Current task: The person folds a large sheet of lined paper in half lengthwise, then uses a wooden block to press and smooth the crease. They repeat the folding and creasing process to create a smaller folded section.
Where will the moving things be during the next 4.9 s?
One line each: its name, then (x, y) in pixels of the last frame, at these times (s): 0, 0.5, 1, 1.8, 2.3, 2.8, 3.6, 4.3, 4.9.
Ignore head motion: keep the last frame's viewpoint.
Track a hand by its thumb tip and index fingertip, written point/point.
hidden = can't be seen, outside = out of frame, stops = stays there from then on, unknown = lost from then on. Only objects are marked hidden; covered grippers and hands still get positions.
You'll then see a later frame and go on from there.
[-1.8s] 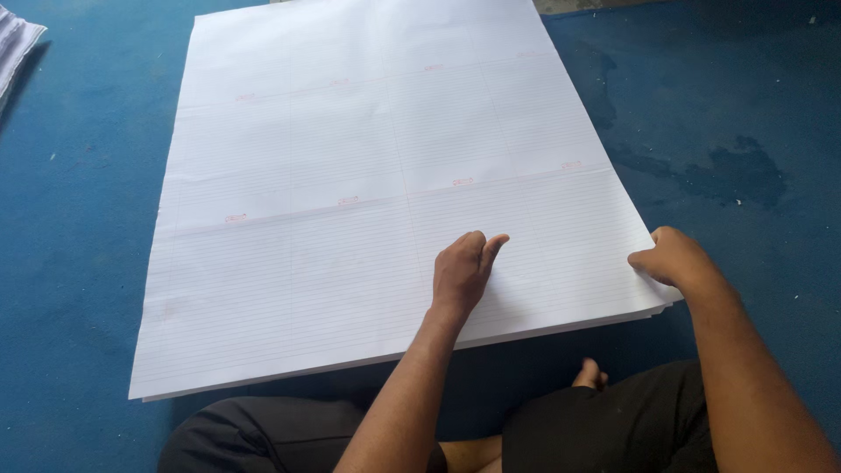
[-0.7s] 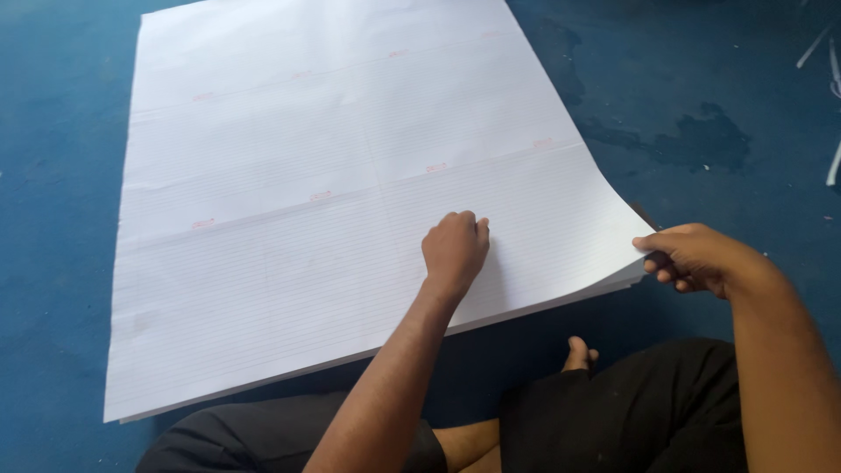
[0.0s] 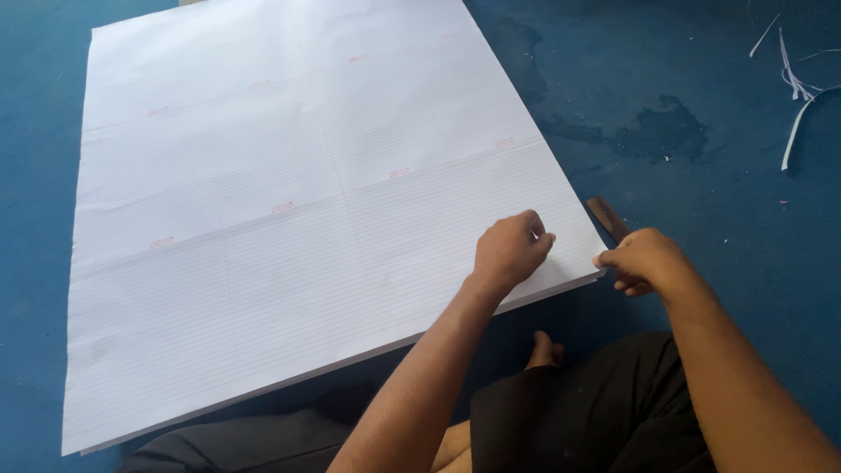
left hand: (551, 237)/(538, 238) (548, 240)/(540, 243) (546, 240)/(540, 243) (546, 231)/(536, 237) (508, 169)/(517, 176) (472, 153)/(488, 157) (440, 131)/(467, 139) (462, 111)/(461, 123) (496, 115)/(470, 117)
right hand: (597, 261)/(617, 266) (598, 263)/(613, 262) (601, 262)/(615, 260) (602, 251)/(615, 275) (565, 257)/(586, 259) (559, 284)/(583, 281) (575, 285)/(594, 286) stops

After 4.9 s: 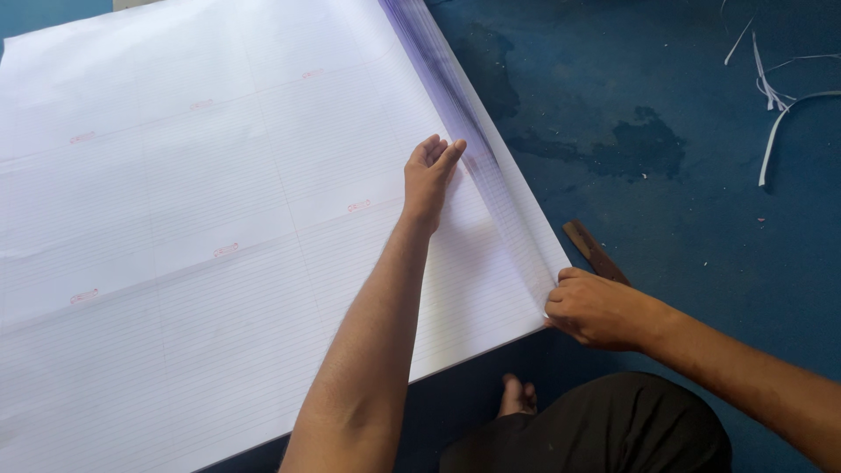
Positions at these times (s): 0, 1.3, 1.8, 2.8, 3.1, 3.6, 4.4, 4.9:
left hand: (461, 141)/(437, 140) (460, 163)/(464, 144) (459, 147)/(469, 148) (464, 153)/(465, 163) (465, 154)/(464, 168) (457, 144)/(463, 146) (467, 151)/(466, 150) (466, 154)/(464, 165)

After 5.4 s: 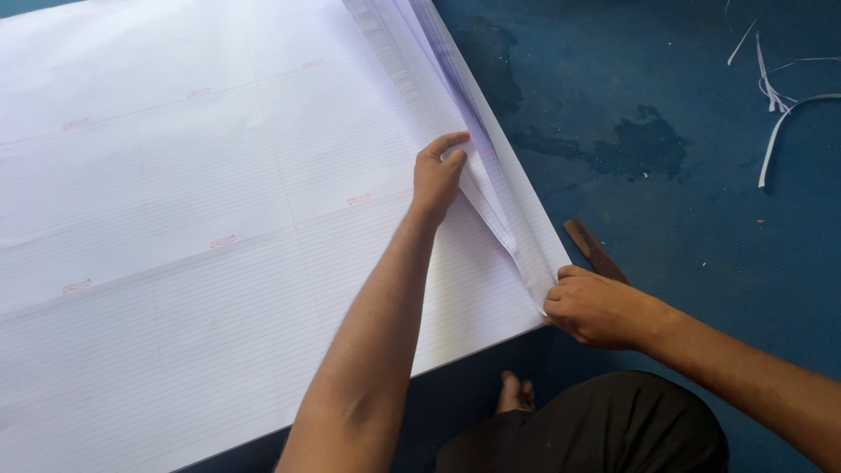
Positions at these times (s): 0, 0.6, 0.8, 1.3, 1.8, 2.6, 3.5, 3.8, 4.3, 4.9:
left hand: (460, 158)/(468, 139) (466, 141)/(465, 139) (462, 141)/(464, 154) (465, 147)/(461, 156) (457, 143)/(467, 134) (475, 137)/(463, 136) (462, 150)/(464, 124) (458, 151)/(465, 125) (459, 150)/(468, 127) (485, 135)/(467, 128)

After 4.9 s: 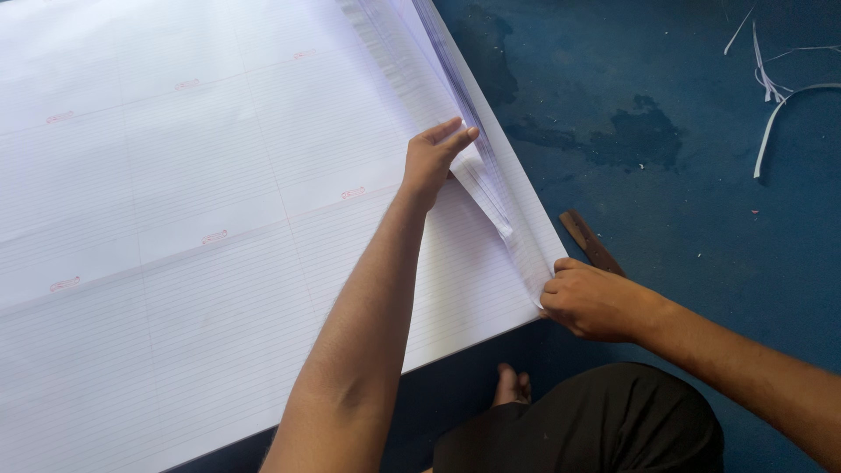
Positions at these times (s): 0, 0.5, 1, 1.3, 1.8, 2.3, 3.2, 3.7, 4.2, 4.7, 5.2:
bunch of large white lined paper sheets: (267, 168) (267, 166) (267, 166) (266, 167) (268, 166) (270, 167) (270, 170) (277, 170) (284, 163) stops
left hand: (477, 131)/(459, 123) (474, 131)/(460, 122) (474, 131)/(460, 122) (474, 131)/(460, 122) (463, 131)/(460, 123) (447, 134)/(455, 149) (462, 125)/(418, 114) (499, 194)/(503, 196) (548, 314)/(551, 364) (262, 341)/(278, 330) outside
right hand: (541, 312)/(554, 318) (542, 313)/(553, 316) (542, 312)/(553, 313) (542, 313)/(555, 315) (543, 313)/(556, 315) (548, 316)/(568, 309) (534, 233)/(529, 215) (537, 219)/(530, 203) (546, 209)/(543, 199) (549, 211)/(551, 197) (541, 221)/(545, 210)

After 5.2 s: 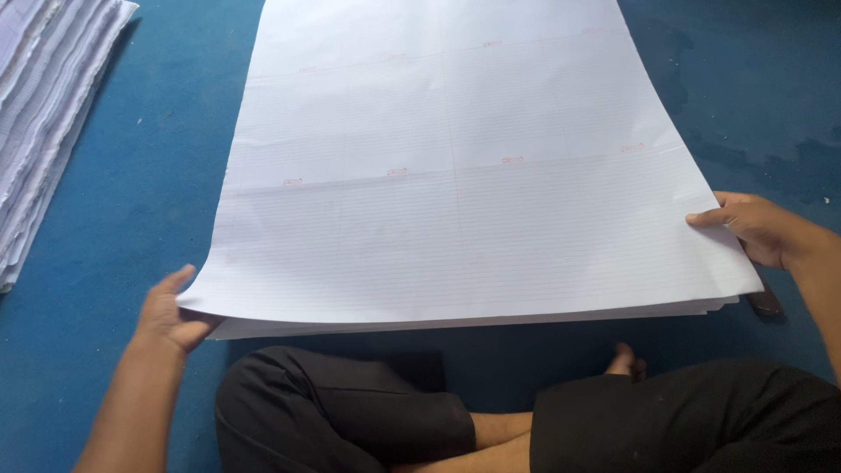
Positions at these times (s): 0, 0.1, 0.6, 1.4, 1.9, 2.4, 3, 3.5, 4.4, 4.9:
bunch of large white lined paper sheets: (449, 127) (447, 128) (445, 126) (436, 125) (434, 119) (426, 119) outside outside (437, 157) (444, 135)
left hand: (188, 270)/(201, 283) (165, 261)/(201, 280) (214, 224)/(211, 231) (220, 150)/(213, 157) (237, 120)/(215, 126) (224, 100)/(216, 104) outside outside (218, 144)/(215, 151) (238, 145)/(221, 158)
right hand: (689, 217)/(693, 210) (687, 220)/(696, 211) (675, 159)/(694, 152) (640, 89)/(671, 74) (615, 74)/(626, 80) (593, 36)/(617, 36) outside outside (612, 83)/(640, 90) (614, 98)/(643, 101)

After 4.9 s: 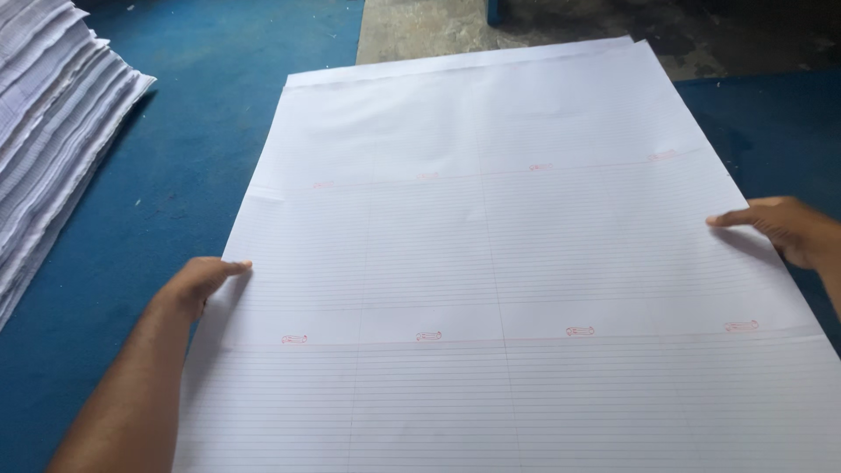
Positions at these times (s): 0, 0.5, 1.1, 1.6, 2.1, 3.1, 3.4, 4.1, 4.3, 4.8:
bunch of large white lined paper sheets: (494, 256) (491, 243) (485, 260) (481, 265) (474, 153) (539, 21) (540, 25) (490, 233) (481, 268) (492, 272)
left hand: (248, 262)/(228, 272) (259, 242)/(235, 241) (265, 193)/(248, 198) (238, 162)/(227, 161) outside (83, 76)/(107, 96) (52, 61)/(114, 93) (111, 36)/(78, 47) (195, 123)/(170, 129) (258, 183)/(240, 186)
right hand: (703, 220)/(734, 221) (703, 186)/(730, 186) (666, 142)/(701, 148) (680, 106)/(716, 108) outside outside outside outside (711, 67)/(727, 63) (690, 139)/(734, 126)

